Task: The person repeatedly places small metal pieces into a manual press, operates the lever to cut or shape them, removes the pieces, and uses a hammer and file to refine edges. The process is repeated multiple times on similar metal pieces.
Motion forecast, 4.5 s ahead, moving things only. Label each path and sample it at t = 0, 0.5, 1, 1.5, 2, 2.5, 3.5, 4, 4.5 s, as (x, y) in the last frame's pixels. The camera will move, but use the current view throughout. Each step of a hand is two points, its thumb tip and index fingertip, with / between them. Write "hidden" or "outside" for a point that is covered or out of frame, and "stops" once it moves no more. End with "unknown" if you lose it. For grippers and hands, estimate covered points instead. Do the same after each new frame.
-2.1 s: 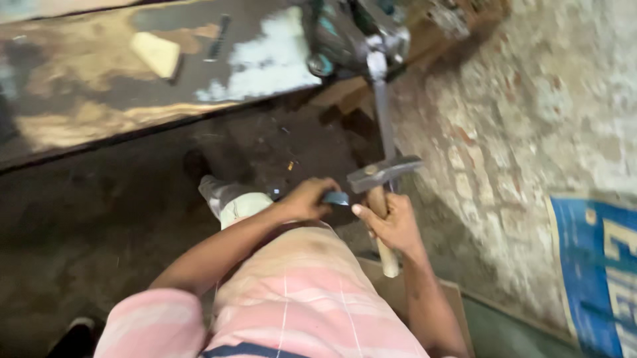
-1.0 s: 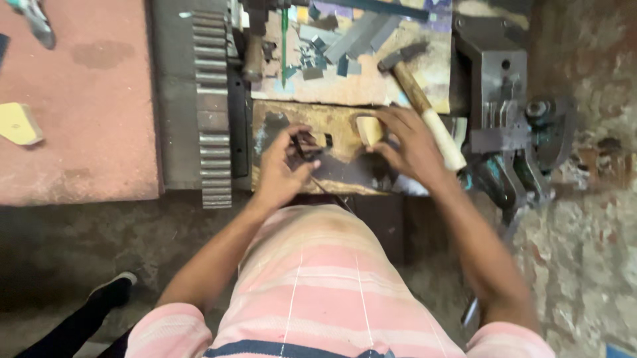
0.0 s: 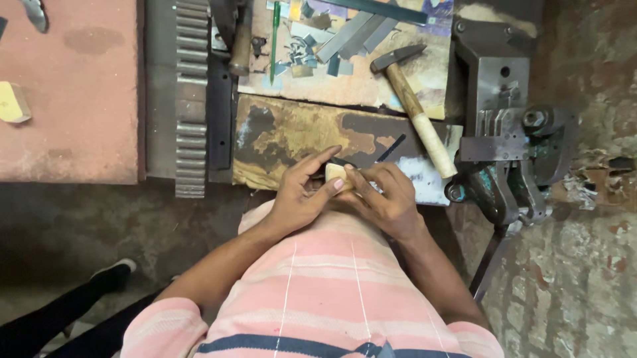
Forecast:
wooden-handled hammer: (412, 106) (412, 106) (412, 106) (412, 106) (412, 106) (412, 106) (412, 106) (412, 106) (407, 118)
bent blue steel strip: (336, 163) (344, 167) (345, 166) (354, 165) (353, 174) (352, 176) (352, 174) (349, 172) (341, 158)
pale yellow wooden template block: (336, 176) (340, 180) (345, 179) (352, 178) (350, 180) (351, 170) (350, 169) (351, 166) hidden
left hand: (340, 184)/(340, 149) (334, 179)/(338, 149) (337, 175)/(342, 147) (338, 184)/(348, 151) (351, 195)/(354, 152) (340, 184)/(351, 157) (341, 182)/(353, 158) (345, 180)/(348, 148) (344, 169)/(344, 137)
right hand: (343, 196)/(347, 167) (350, 189)/(355, 168) (351, 199)/(361, 168) (349, 182)/(357, 152) (353, 171)/(359, 162) (353, 190)/(362, 156) (353, 182)/(365, 166) (355, 180)/(365, 155) (399, 104)/(410, 89)

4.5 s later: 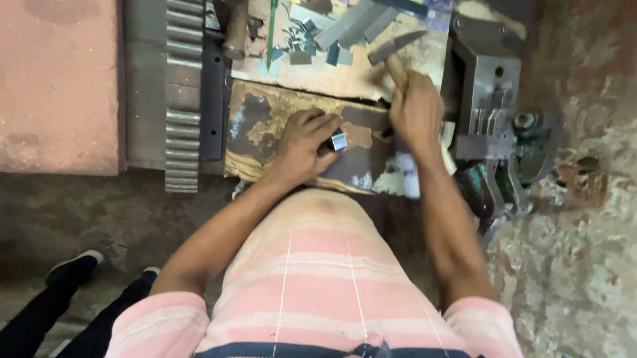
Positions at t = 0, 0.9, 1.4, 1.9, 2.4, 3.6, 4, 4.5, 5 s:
wooden-handled hammer: (404, 107) (391, 191) (395, 168) (393, 163) (385, 172) (405, 165) (417, 125) stops
bent blue steel strip: (335, 141) (342, 152) (355, 140) (350, 141) (337, 139) (345, 144) (348, 135) (344, 146) (345, 145)
pale yellow wooden template block: hidden hidden (352, 153) (348, 151) hidden hidden (345, 140) stops
left hand: (337, 153)/(341, 119) (348, 157)/(343, 129) (347, 160)/(351, 144) (336, 151)/(345, 132) (337, 158)/(342, 116) (336, 153)/(346, 120) (340, 156)/(341, 114) (340, 156)/(347, 124) (337, 160)/(346, 128)
right hand: (397, 91)/(410, 78) (367, 175)/(379, 154) (364, 165)/(382, 144) (362, 160)/(383, 147) (367, 162)/(378, 152) (384, 149)/(388, 140) (364, 137)/(368, 122) (346, 147)/(351, 125) (349, 159)/(361, 142)

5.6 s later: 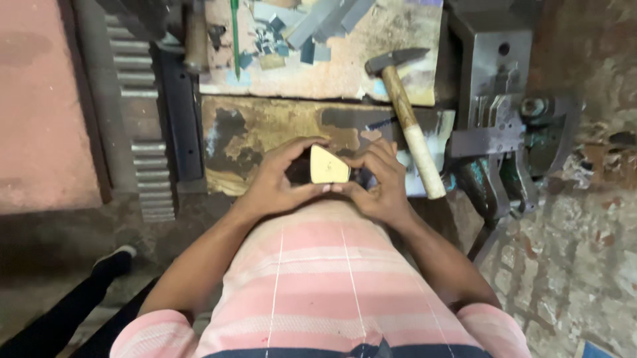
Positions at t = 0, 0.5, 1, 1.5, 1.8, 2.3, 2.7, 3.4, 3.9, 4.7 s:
bent blue steel strip: (327, 167) (334, 224) (341, 223) (334, 216) (322, 163) (326, 159) (323, 165) (322, 160) (322, 154) (314, 176)
pale yellow wooden template block: (327, 166) (331, 221) (341, 219) (333, 212) (323, 159) (325, 156) (326, 163) (324, 157) (322, 154) (324, 185)
left hand: (325, 189)/(324, 142) (339, 247)/(334, 205) (340, 245)/(337, 200) (334, 243)/(330, 199) (324, 180)/(316, 149) (320, 173)/(327, 141) (325, 180)/(327, 143) (322, 175)/(322, 143) (323, 172)/(319, 141) (313, 190)/(315, 176)
right hand: (335, 185)/(347, 165) (340, 233)/(349, 212) (343, 228)/(354, 206) (345, 216)/(351, 198) (343, 169)/(342, 143) (332, 173)/(351, 132) (335, 175)/(352, 134) (332, 173)/(346, 131) (337, 158)/(344, 143) (331, 183)/(326, 170)

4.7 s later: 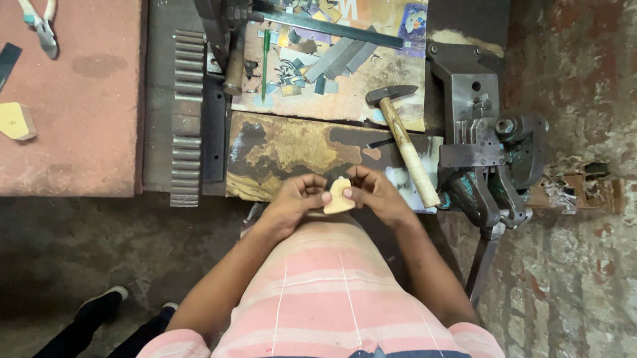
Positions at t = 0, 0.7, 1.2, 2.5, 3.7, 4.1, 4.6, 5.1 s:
bent blue steel strip: (331, 185) (391, 113) (471, 101) (431, 102) (91, 233) (155, 242) (204, 231) (269, 208)
pale yellow wooden template block: (338, 197) (297, 144) stops
long steel press lever: (482, 268) (482, 268) (449, 316) (439, 251) stops
flat metal file with wooden handle: (237, 55) (237, 55) (237, 55) hidden (225, 23) (280, 78) (297, 182) (305, 187)
left hand: (330, 196)/(332, 186) (392, 127)/(395, 109) (459, 119)/(467, 116) (441, 120)/(432, 96) (117, 235)/(86, 215) (166, 248)/(168, 232) (215, 234)/(207, 227) (278, 206)/(267, 201)
right hand: (346, 191)/(341, 182) (423, 226)/(448, 220) outside (441, 264)/(453, 255) (227, 39)/(241, 20) (280, 129)/(278, 119) (312, 207)/(316, 207) (341, 225)/(336, 203)

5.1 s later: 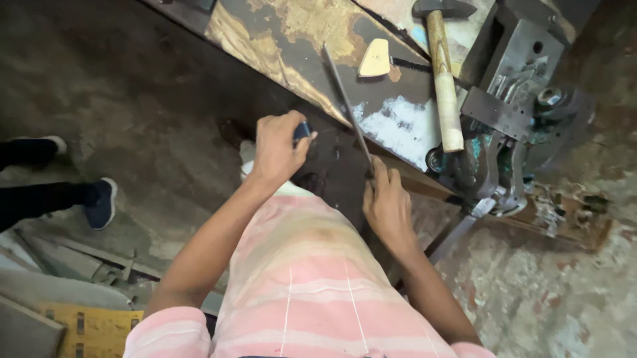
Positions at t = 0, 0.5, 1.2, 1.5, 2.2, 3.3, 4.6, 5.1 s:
bent blue steel strip: (302, 132) (312, 130) (319, 127) (316, 125) (315, 124) (314, 130) (317, 128) (318, 126)
flat metal file with wooden handle: (353, 124) (382, 155) (361, 147) (363, 148) (372, 130) (360, 146) (344, 131) (347, 135)
left hand: (313, 134)/(303, 123) (323, 132)/(312, 120) (324, 134)/(318, 122) (324, 129)/(316, 116) (322, 129)/(317, 115) (316, 130)/(312, 127) (314, 128)/(322, 121) (313, 124)/(322, 115)
right hand: (369, 182)/(376, 157) (363, 182)/(356, 181) (351, 187)/(358, 198) (356, 190)/(350, 204) (370, 168)/(353, 187) (347, 179)/(348, 190) (348, 168)/(346, 186) (349, 165)/(348, 181)

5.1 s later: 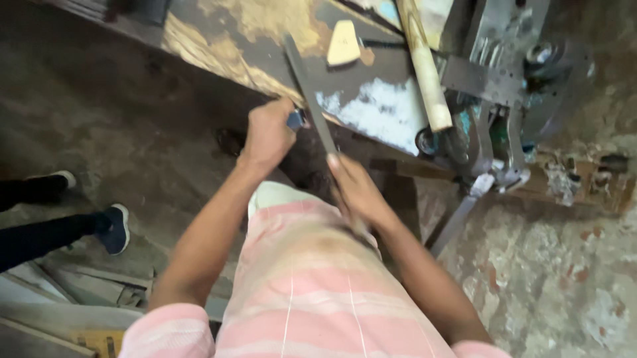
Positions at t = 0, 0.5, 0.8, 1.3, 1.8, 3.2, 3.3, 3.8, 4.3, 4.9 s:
flat metal file with wooden handle: (320, 124) (330, 153) (305, 96) (314, 115) (322, 123) (318, 126) (334, 163) (335, 165) (337, 164) (314, 119)
right hand: (330, 158)/(332, 175) (335, 174)/(333, 187) (321, 144)/(325, 154) (328, 155)/(328, 167) (331, 158)/(329, 172) (329, 161)/(329, 176) (337, 184)/(334, 200) (338, 185)/(339, 193) (340, 182)/(339, 187) (327, 162)/(336, 165)

